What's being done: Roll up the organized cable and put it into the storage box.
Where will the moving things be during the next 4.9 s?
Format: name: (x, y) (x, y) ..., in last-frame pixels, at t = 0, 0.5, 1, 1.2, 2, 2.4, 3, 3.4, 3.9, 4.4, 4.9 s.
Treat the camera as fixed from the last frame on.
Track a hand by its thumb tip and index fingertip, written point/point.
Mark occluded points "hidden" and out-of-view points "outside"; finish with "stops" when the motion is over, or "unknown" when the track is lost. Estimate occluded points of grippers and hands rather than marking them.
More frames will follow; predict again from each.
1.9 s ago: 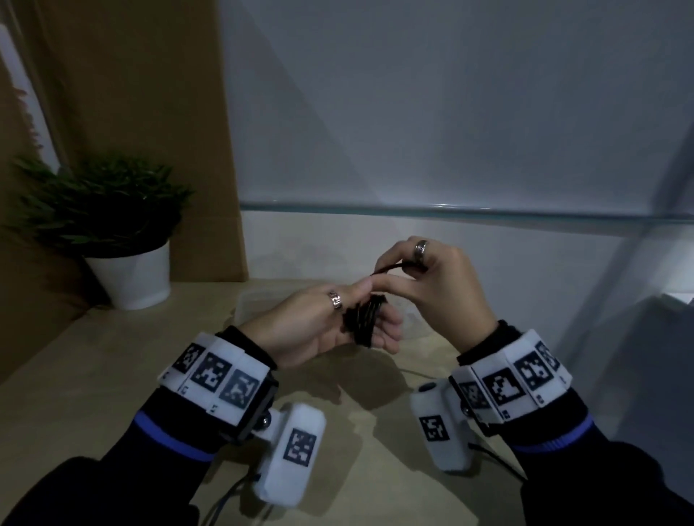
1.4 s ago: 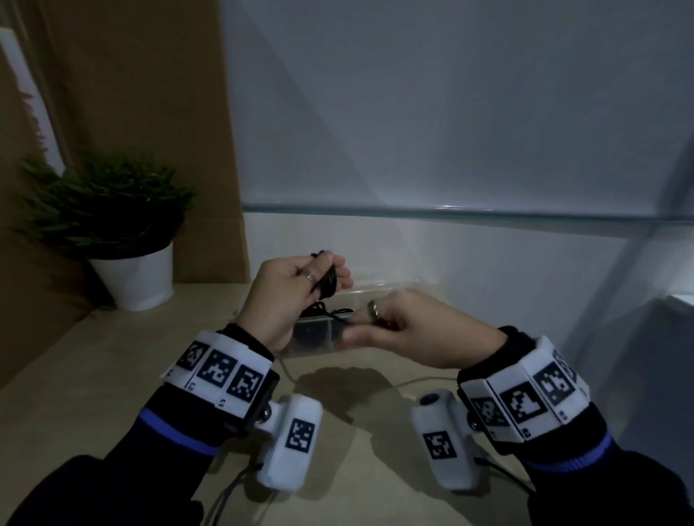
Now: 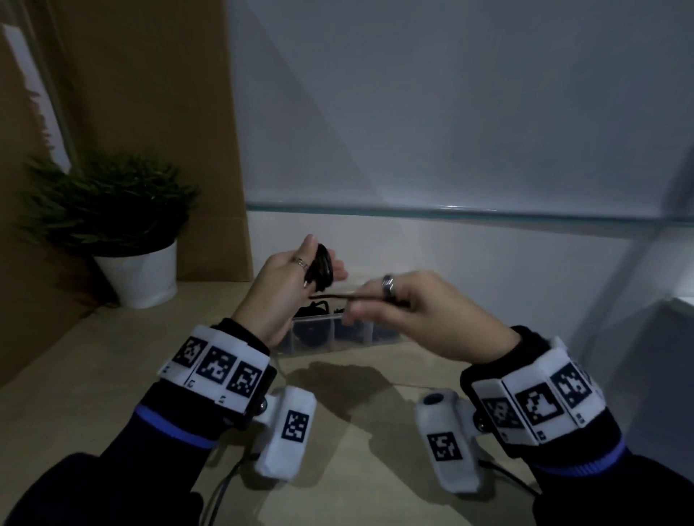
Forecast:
black USB cable: (321, 269) (335, 267) (359, 315) (358, 288) (338, 256) (334, 273) (360, 287) (353, 295) (362, 305) (356, 288) (364, 296)
left hand: (314, 238)/(343, 261) (328, 237)/(355, 249) (378, 291)/(393, 314) (369, 286)/(386, 282) (333, 241)/(354, 246) (341, 230)/(361, 264) (366, 269)/(367, 286) (358, 267)/(362, 284) (360, 268)/(362, 295) (353, 256)/(353, 289) (363, 262)/(376, 278)
right hand: (351, 303)/(340, 310) (360, 331)/(353, 342) (369, 274)/(384, 274) (378, 265)/(376, 292) (375, 286)/(365, 301) (339, 299)/(333, 305) (374, 260)/(357, 276) (362, 269)/(367, 292) (364, 274)/(377, 300) (406, 254)/(401, 268) (386, 269)/(386, 267)

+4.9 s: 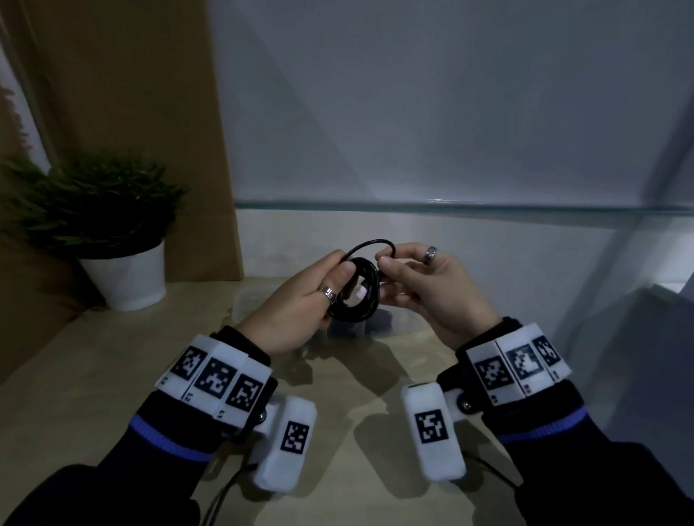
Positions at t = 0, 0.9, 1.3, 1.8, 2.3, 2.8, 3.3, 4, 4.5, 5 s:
black USB cable: (356, 291) (357, 296) (320, 266) (332, 279) (339, 278) (337, 283) (338, 278) (352, 278) (349, 277) (353, 280)
left hand: (354, 257)/(367, 273) (351, 272)/(364, 278) (309, 240)/(318, 248) (324, 251)/(326, 255) (343, 265)/(345, 254) (336, 264)/(341, 259) (330, 254)/(340, 275) (344, 260)/(356, 272) (341, 258)/(355, 253) (345, 262)/(357, 261)
right hand: (377, 264)/(377, 261) (347, 277)/(343, 269) (357, 275)/(356, 275) (351, 303)/(337, 306) (359, 287)/(351, 300) (360, 274)/(341, 279) (389, 247)/(381, 254) (392, 250)/(383, 259) (385, 255)/(375, 264) (380, 259)/(355, 265)

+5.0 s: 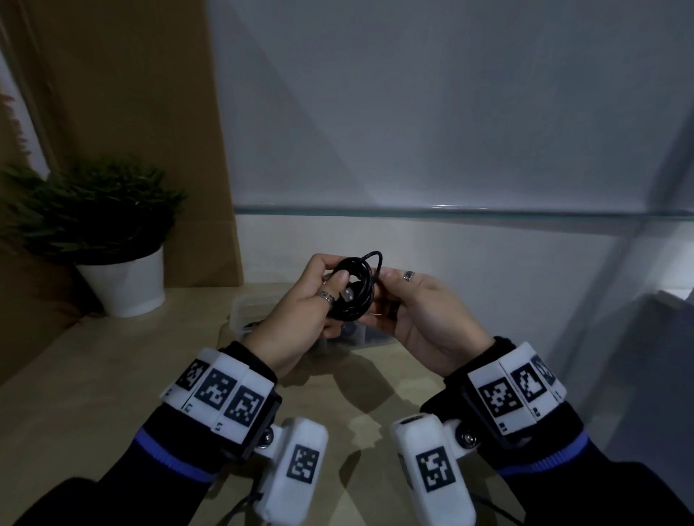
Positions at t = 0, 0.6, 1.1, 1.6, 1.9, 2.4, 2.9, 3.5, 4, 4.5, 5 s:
black USB cable: (352, 287) (349, 292) (352, 288) (362, 290) (337, 280) (340, 287) (334, 289) (341, 309) (337, 306) (335, 306) (345, 303)
left hand: (344, 269)/(357, 268) (342, 270)/(350, 268) (343, 269)/(357, 261) (356, 273)/(356, 270) (326, 261)/(332, 260) (352, 280)/(361, 266) (352, 271)/(361, 273) (344, 268)/(353, 301) (333, 255)/(326, 281) (333, 252)/(326, 278) (341, 242)/(359, 283)
right hand: (380, 266)/(354, 272) (352, 294)/(364, 278) (350, 293)/(352, 253) (354, 279)/(363, 243) (351, 274)/(357, 267) (355, 295)/(344, 295) (360, 297)/(350, 305) (347, 303)/(351, 318) (337, 292)/(339, 309) (336, 292)/(332, 311) (365, 264)/(357, 264)

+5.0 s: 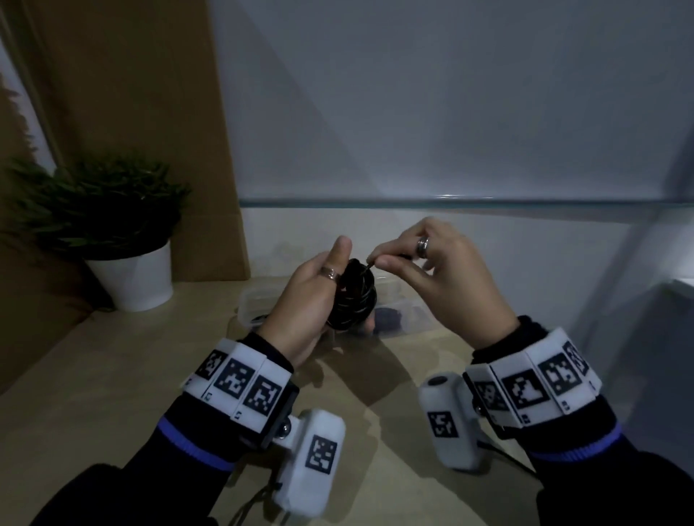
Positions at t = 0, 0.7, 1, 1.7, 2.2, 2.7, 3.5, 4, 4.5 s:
black USB cable: (354, 295) (339, 289) (341, 291) (348, 289) (343, 289) (426, 262) (422, 314) stops
left hand: (350, 233)/(367, 275) (315, 227)/(326, 258) (318, 231)/(334, 264) (324, 232)/(355, 266) (320, 232)/(339, 263) (353, 298)/(362, 282) (339, 308)/(364, 299) (344, 307)/(363, 301) (330, 310)/(359, 302)
right hand: (374, 255)/(365, 255) (351, 277)/(348, 277) (343, 284)/(351, 277) (363, 269)/(364, 270) (345, 280)/(349, 271) (425, 251)/(429, 253) (418, 291)/(417, 292) (424, 311)/(418, 298) (420, 287)/(435, 296)

